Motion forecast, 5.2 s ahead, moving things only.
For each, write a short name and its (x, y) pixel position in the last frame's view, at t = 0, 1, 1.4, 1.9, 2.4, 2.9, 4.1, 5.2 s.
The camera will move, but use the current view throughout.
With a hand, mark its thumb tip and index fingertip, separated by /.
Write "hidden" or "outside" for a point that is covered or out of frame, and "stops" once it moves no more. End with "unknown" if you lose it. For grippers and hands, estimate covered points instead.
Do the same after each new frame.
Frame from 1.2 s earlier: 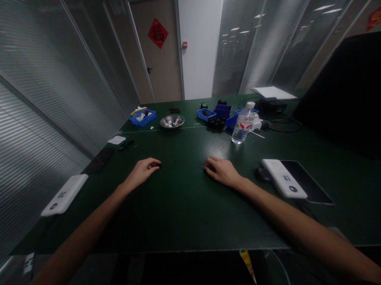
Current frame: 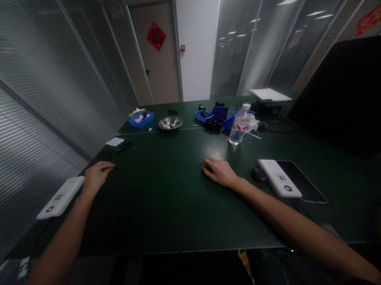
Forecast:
thin metal pin tool: (201, 168) (201, 168) (200, 169) (201, 169) (200, 168) (200, 168) (195, 178) (193, 178)
left hand: (114, 167)/(114, 166) (111, 168)/(113, 168) (111, 169)/(113, 167) (113, 168)/(114, 167) (134, 165)/(136, 164) (192, 183)/(195, 182) (191, 183)/(192, 180) (191, 181)/(195, 177)
right hand: (204, 170)/(205, 169) (204, 171)/(205, 169) (204, 171)/(205, 169) (204, 171)/(205, 169) (203, 170)/(205, 169) (203, 170)/(205, 169) (201, 181)/(200, 179) (195, 180)/(197, 181)

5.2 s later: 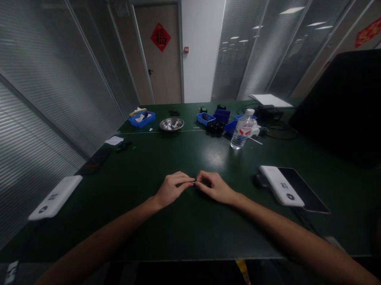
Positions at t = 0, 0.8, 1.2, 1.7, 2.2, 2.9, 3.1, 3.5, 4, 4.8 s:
small black and green part: (193, 182) (188, 178) (186, 176) (186, 179) (190, 182) (121, 163) (108, 164) hidden hidden hidden
left hand: (192, 185)/(197, 181) (188, 179)/(192, 177) (185, 176)/(190, 176) (183, 183)/(188, 181) (187, 186)/(190, 182) (122, 166)/(124, 161) (110, 167)/(111, 162) (108, 164)/(109, 161) (107, 164)/(108, 162) (110, 163)/(107, 165)

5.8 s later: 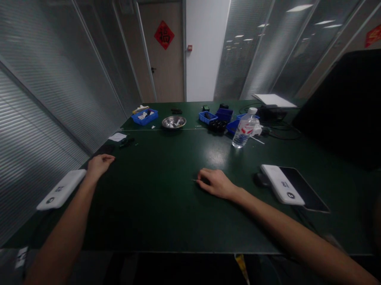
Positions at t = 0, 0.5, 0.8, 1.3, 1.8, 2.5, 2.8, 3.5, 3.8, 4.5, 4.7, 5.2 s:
thin metal pin tool: (195, 180) (195, 180) (194, 180) (195, 181) (195, 180) (196, 180) (198, 177) (197, 180) (196, 177) (196, 177) (198, 176) (202, 173)
left hand: (113, 159)/(112, 159) (114, 159)/(114, 161) (113, 160)/(113, 160) (112, 160)/(114, 159) (115, 159)/(117, 158) (191, 181)/(196, 172) (192, 182)/(194, 178) (190, 184)/(196, 181) (190, 182)/(195, 177) (192, 185)/(198, 177) (192, 186)/(200, 175) (188, 190)/(192, 188)
right hand: (200, 183)/(200, 181) (200, 183)/(199, 181) (199, 183)/(199, 181) (199, 183)/(199, 181) (199, 183)/(199, 181) (201, 183)/(201, 181) (203, 180)/(203, 178) (201, 183)/(201, 182) (199, 179)/(201, 180) (199, 179)/(200, 180) (201, 179)/(201, 178) (204, 174)/(206, 174)

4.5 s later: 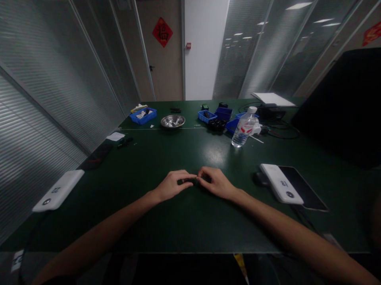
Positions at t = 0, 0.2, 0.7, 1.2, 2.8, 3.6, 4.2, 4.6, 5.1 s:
left hand: (192, 185)/(198, 177) (192, 187)/(200, 176) (188, 190)/(191, 188) (184, 185)/(191, 183) unknown
right hand: (199, 180)/(200, 180) (200, 179)/(201, 179) (204, 174)/(206, 174) stops

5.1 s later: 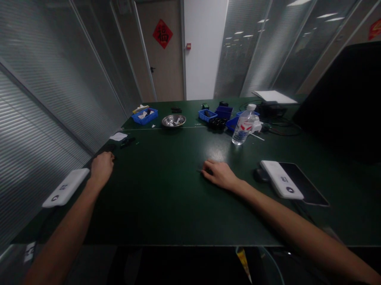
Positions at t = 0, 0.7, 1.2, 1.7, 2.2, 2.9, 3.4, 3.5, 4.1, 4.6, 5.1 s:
left hand: (113, 158)/(114, 159) (191, 180)/(195, 180) (193, 183)/(192, 165) (193, 185)/(197, 170) (194, 182)/(196, 177) (194, 181)/(195, 177) (193, 180)/(194, 174) stops

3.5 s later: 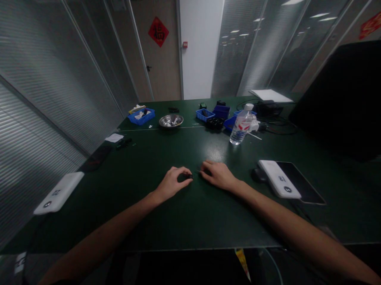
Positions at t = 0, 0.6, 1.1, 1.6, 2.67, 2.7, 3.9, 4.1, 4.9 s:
small black and green part: (189, 176) (194, 178) (190, 176) (191, 176) (192, 178) (192, 178) (193, 178) (193, 181) (193, 184)
left hand: (191, 181)/(192, 176) (191, 183)/(193, 175) (191, 179)/(192, 176) (192, 180)/(194, 177) (191, 182)/(195, 177) (191, 182)/(196, 178) (193, 185)/(197, 176) (193, 194)/(195, 190) (193, 187)/(198, 183)
right hand: (202, 173)/(203, 172) (202, 173)/(203, 172) (202, 177)/(203, 176) (201, 178)/(201, 177) (197, 180)/(198, 179) (198, 181)/(198, 180) (200, 177)/(201, 176) (202, 173)/(204, 172) (202, 172)/(204, 171)

